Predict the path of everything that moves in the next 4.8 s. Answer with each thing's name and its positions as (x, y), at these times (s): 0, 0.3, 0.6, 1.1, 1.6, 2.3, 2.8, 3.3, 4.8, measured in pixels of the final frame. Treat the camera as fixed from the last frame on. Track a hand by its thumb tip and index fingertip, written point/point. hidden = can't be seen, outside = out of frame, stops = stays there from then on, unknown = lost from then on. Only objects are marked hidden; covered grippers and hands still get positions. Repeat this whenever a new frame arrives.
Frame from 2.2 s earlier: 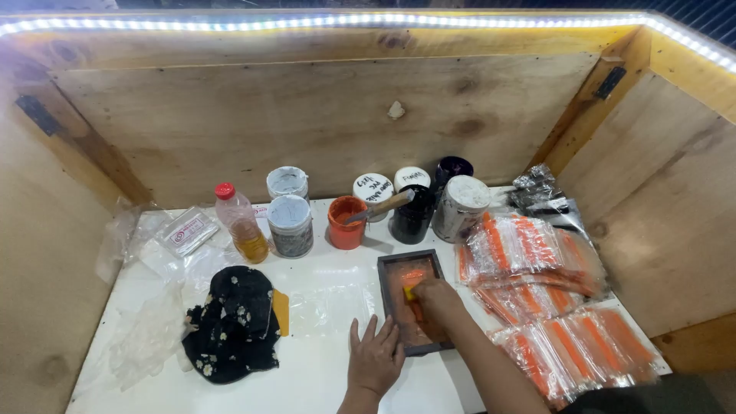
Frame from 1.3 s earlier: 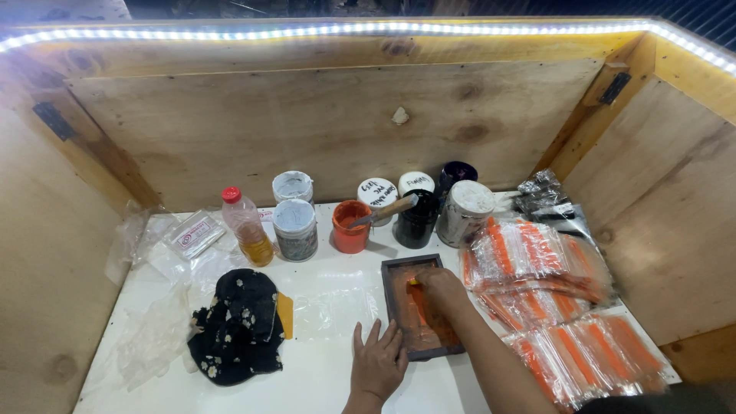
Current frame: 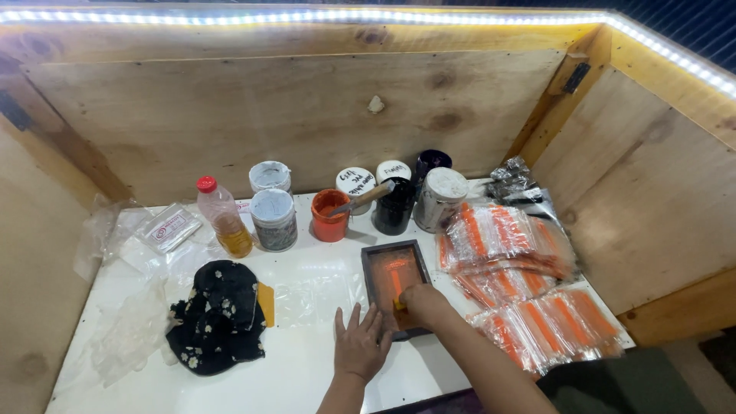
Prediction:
small yellow squeegee: (399, 304) (403, 312) (411, 272) (398, 258) (400, 258) (392, 270) (395, 292) (401, 296) (398, 298)
right hand: (399, 311)/(410, 313) (412, 320)/(414, 322) (419, 273)/(413, 269) (399, 261)/(400, 256) (408, 263)/(397, 255) (410, 303)/(392, 273) (403, 308)/(401, 301) (412, 312)/(404, 305) (402, 316)/(407, 313)

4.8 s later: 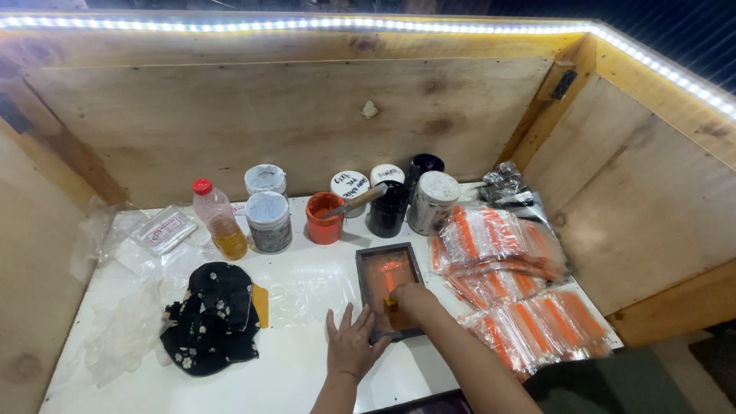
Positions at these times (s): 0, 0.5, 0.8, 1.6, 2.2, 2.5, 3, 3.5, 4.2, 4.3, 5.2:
small yellow squeegee: (391, 301) (393, 316) (395, 282) (372, 281) (392, 322) (403, 273) (399, 268) (405, 292) (393, 319) (393, 318) (403, 324)
right hand: (394, 319)/(400, 316) (396, 326)/(405, 329) (402, 281)/(398, 278) (392, 284)/(373, 273) (409, 324)/(394, 327) (411, 274)/(400, 272) (410, 272)/(405, 273) (419, 311)/(412, 298) (403, 330)/(396, 329) (407, 331)/(399, 328) (410, 322)/(401, 322)

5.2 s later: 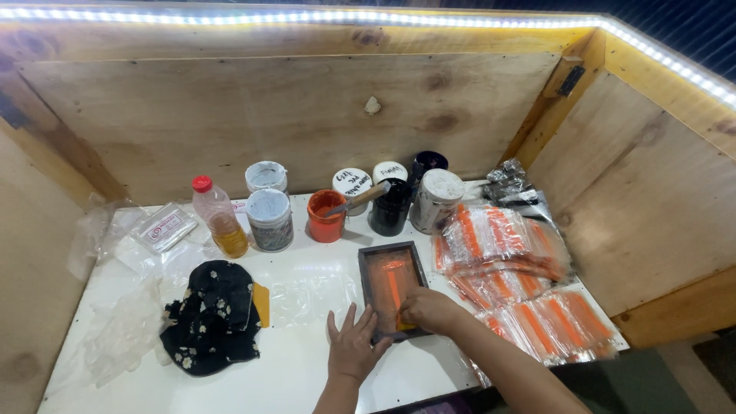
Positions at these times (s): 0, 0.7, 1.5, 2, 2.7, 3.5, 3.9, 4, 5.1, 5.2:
small yellow squeegee: (405, 323) (401, 273) (394, 255) (390, 263) (395, 253) (397, 252) (397, 265) (400, 266) (407, 257) (412, 253)
right hand: (412, 321)/(403, 321) (409, 276)/(409, 278) (392, 268)/(396, 261) (409, 295)/(389, 265) (395, 258)/(389, 254) (392, 254)/(394, 250) (403, 267)/(400, 261) (407, 266)/(403, 259) (409, 263)/(412, 265) (415, 256)/(415, 253)

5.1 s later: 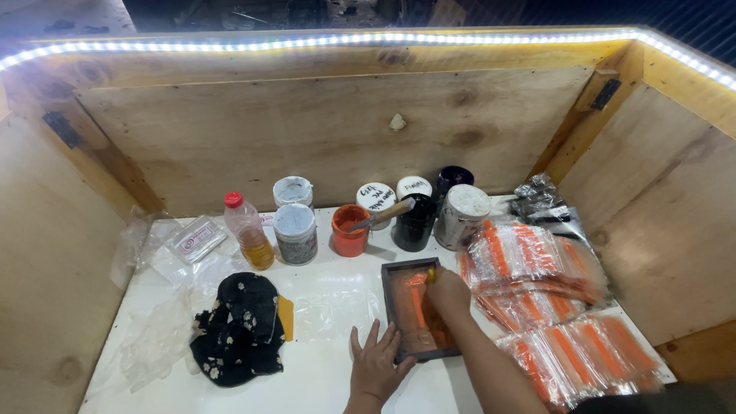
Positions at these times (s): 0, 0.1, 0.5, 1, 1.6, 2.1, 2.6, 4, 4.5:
small yellow squeegee: (431, 275) (436, 271) (414, 286) (412, 309) (439, 291) (415, 281) (412, 296) (418, 285) (412, 288)
right hand: (434, 280)/(436, 282) (440, 274)/(440, 271) (433, 326)/(426, 293) (421, 328)/(418, 324) (444, 292)/(440, 289) (425, 324)/(414, 283) (432, 320)/(419, 301) (428, 294)/(416, 295) (430, 322)/(419, 296)

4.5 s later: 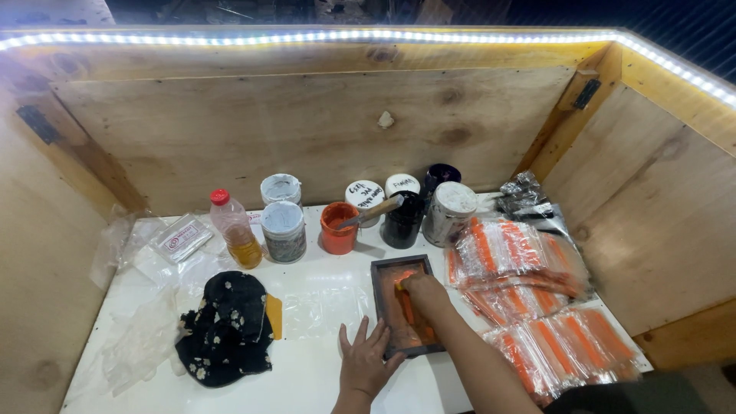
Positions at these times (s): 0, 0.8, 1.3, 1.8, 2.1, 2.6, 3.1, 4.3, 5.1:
small yellow squeegee: (401, 285) (401, 294) (405, 311) (412, 318) (403, 280) (397, 290) (409, 319) (398, 291) (411, 334)
right hand: (419, 318)/(408, 294) (422, 323)/(409, 300) (419, 323)/(416, 317) (416, 326)/(412, 322) (417, 324)/(406, 285) (410, 300)/(403, 296) (422, 327)/(417, 322) (419, 321)/(408, 300) (428, 340)/(418, 340)

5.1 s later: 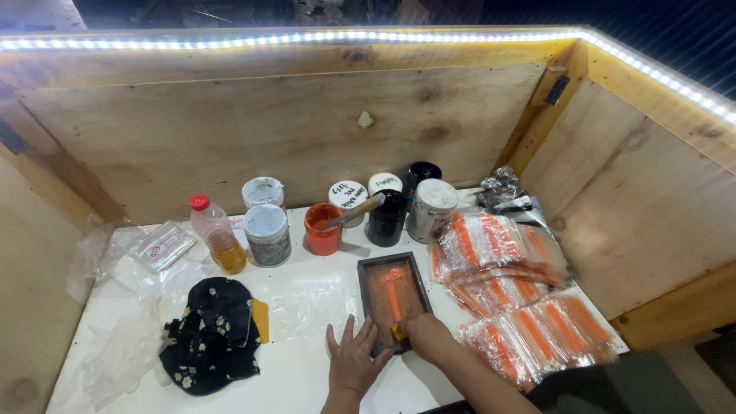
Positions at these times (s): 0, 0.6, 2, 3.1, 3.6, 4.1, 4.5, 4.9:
small yellow squeegee: (398, 331) (388, 276) (389, 298) (390, 304) (399, 328) (395, 275) (385, 281) (383, 287)
left hand: (391, 350)/(375, 325) (391, 349)/(374, 326) (375, 334)/(369, 278) (374, 337)/(366, 280) (379, 336)/(368, 279) (375, 337)/(367, 280) stops
right hand: (414, 336)/(405, 337) (400, 311)/(392, 284) (403, 320)/(396, 307) (400, 320)/(397, 315) (414, 338)/(406, 339) (394, 283)/(396, 280) (403, 313)/(390, 289) (395, 296)/(393, 296)

